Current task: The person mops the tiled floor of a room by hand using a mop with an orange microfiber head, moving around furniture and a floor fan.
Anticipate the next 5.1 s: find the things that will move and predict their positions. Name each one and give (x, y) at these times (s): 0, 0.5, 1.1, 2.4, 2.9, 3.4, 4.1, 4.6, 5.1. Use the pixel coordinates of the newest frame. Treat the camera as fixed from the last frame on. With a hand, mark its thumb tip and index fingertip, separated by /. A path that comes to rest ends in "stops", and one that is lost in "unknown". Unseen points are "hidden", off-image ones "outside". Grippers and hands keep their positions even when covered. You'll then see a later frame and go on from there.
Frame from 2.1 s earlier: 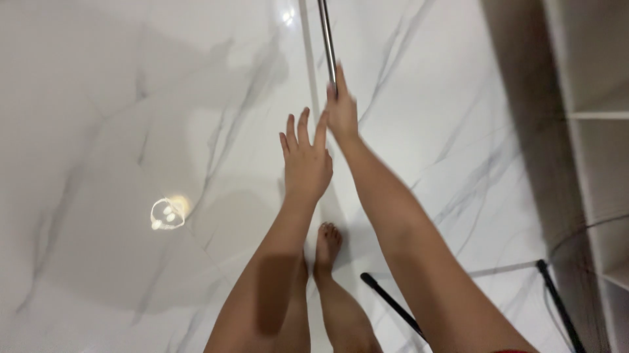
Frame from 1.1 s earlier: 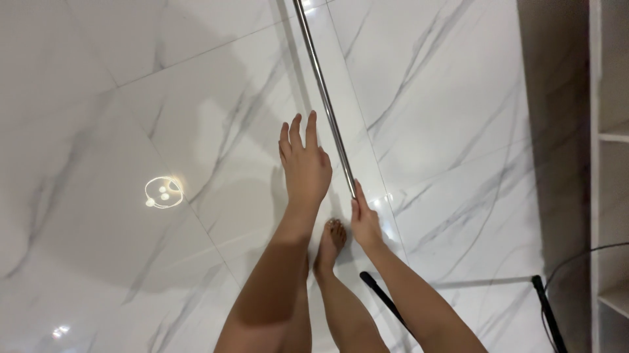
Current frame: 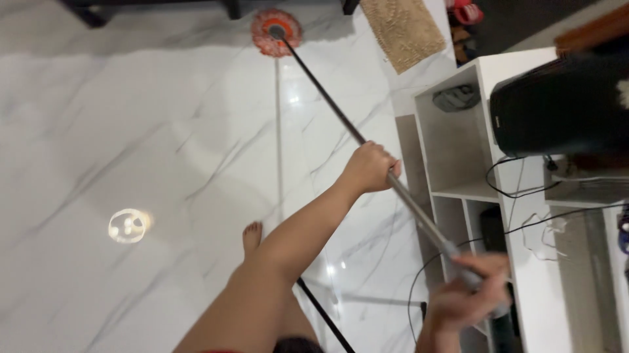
mop with orange head and metal handle: (352, 129) (261, 97) (101, 29) outside outside outside outside outside outside
left hand: (398, 162)/(385, 172) (332, 112)/(331, 115) outside outside outside outside outside outside (296, 250)/(302, 260)
right hand: (496, 282)/(466, 270) (469, 148)/(440, 180) outside outside outside outside outside outside outside/(448, 334)

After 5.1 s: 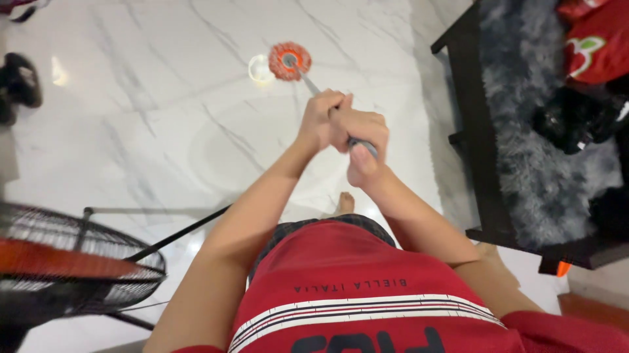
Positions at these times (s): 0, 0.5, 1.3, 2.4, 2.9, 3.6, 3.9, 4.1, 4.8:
mop with orange head and metal handle: (314, 90) (474, 77) (492, 9) (535, 21) (505, 42) (374, 10) (329, 26) (320, 24) (256, 94)
left hand: (347, 108)/(336, 115) (505, 96)/(490, 104) (505, 49)/(484, 58) (569, 49)/(570, 48) (524, 49)/(525, 50) (402, 3)/(401, 6) (364, 27)/(364, 29) (359, 6)/(360, 7) (278, 63)/(279, 67)
right hand: (356, 145)/(348, 150) outside/(592, 125) (592, 42)/(542, 61) outside outside outside outside/(439, 1) outside outside/(338, 17)

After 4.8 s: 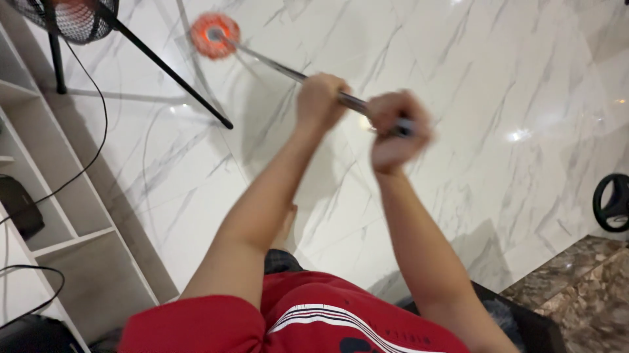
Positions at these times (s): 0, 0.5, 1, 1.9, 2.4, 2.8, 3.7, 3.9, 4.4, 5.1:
mop with orange head and metal handle: (293, 75) (316, 143) outside (171, 316) (91, 180) (74, 156) (27, 159) (43, 164) (27, 158) (51, 258)
left hand: (345, 96)/(341, 99) (367, 151)/(360, 157) (407, 318)/(403, 319) (248, 278)/(247, 280) (183, 210)/(174, 213) (155, 208)/(133, 190) (119, 165)/(102, 161) (139, 182)/(134, 188) (133, 163)/(118, 148) (127, 271)/(125, 286)
right hand: (432, 114)/(393, 129) (427, 211)/(410, 226) outside outside (162, 241)/(152, 235) (164, 206)/(160, 196) (91, 207)/(93, 207) (81, 243)/(96, 246) (78, 220)/(83, 219) outside

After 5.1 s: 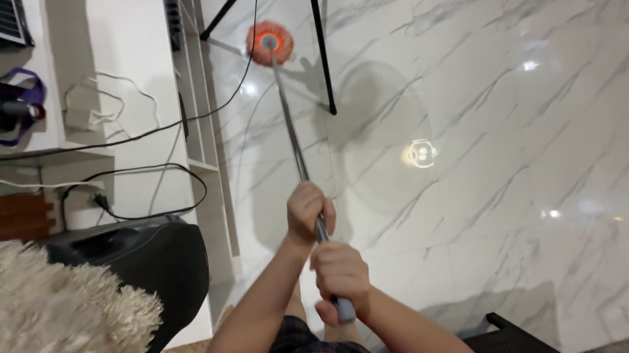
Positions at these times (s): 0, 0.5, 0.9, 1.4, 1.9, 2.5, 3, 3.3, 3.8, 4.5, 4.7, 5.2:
mop with orange head and metal handle: (295, 147) (319, 189) (350, 221) (332, 215) (297, 170) (301, 149) (347, 181) (315, 166) (369, 189) (429, 196) (449, 201) (459, 194)
left hand: (324, 189)/(318, 202) (359, 207)/(354, 224) (373, 199)/(370, 207) (351, 205)/(348, 207) (327, 210)/(327, 191) (358, 213)/(350, 191) (405, 237)/(393, 217) (399, 240)/(389, 217) (401, 194)/(400, 193) (470, 183)/(471, 188) (486, 190)/(489, 194) (464, 181)/(466, 186)
right hand: (313, 271)/(327, 277) (374, 307)/(387, 307) (485, 343)/(446, 313) (436, 307)/(415, 291) (362, 235)/(355, 219) (361, 202)/(355, 188) (441, 233)/(431, 221) (383, 208)/(375, 196) (497, 220)/(480, 218) (598, 219)/(572, 222) outside/(598, 230) outside/(627, 262)

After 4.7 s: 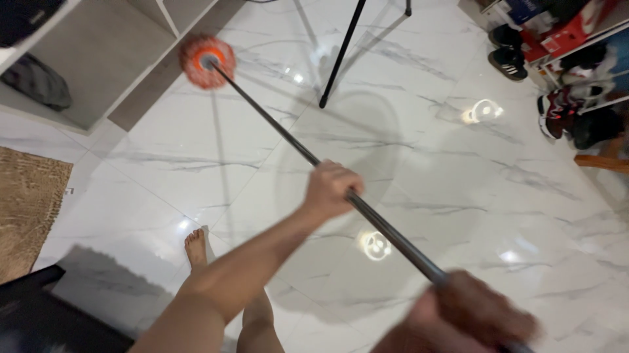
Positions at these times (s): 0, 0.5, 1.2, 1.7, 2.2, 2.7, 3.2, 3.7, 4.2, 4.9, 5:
mop with orange head and metal handle: (307, 155) (308, 124) (410, 236) (430, 223) (431, 262) (245, 201) outside outside outside outside outside
left hand: (356, 193)/(354, 194) (344, 166)/(341, 168) (454, 292)/(455, 292) (444, 256)/(436, 256) (489, 323)/(487, 318) (327, 189)/(317, 191) (14, 175)/(57, 152) outside outside outside outside
right hand: (443, 313)/(412, 300) (445, 346)/(394, 317) outside outside outside outside unknown

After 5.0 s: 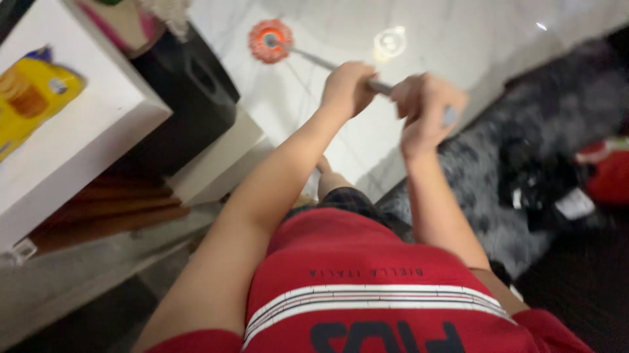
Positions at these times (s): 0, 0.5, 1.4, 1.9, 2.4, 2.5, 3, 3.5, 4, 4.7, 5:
mop with orange head and metal handle: (329, 66) (333, 127) (427, 205) (348, 129) (397, 176) (379, 177) (400, 212) (396, 181) (433, 190) (456, 175) (460, 193)
left hand: (373, 79)/(371, 82) (364, 137)/(355, 141) (446, 209)/(434, 217) (369, 154)/(370, 153) (477, 201)/(478, 196) (440, 198)/(447, 189) (438, 236)/(458, 229) (405, 209)/(401, 208) (426, 211)/(419, 207) (429, 184)/(437, 178) (446, 205)/(431, 202)
right hand: (434, 78)/(417, 111) (390, 183)/(382, 198) (518, 331)/(480, 307) (425, 217)/(399, 213) outside outside/(577, 272) (600, 346)/(536, 326) (425, 286)/(412, 287) (431, 299)/(421, 273) (409, 229)/(416, 217) (398, 244)/(407, 227)

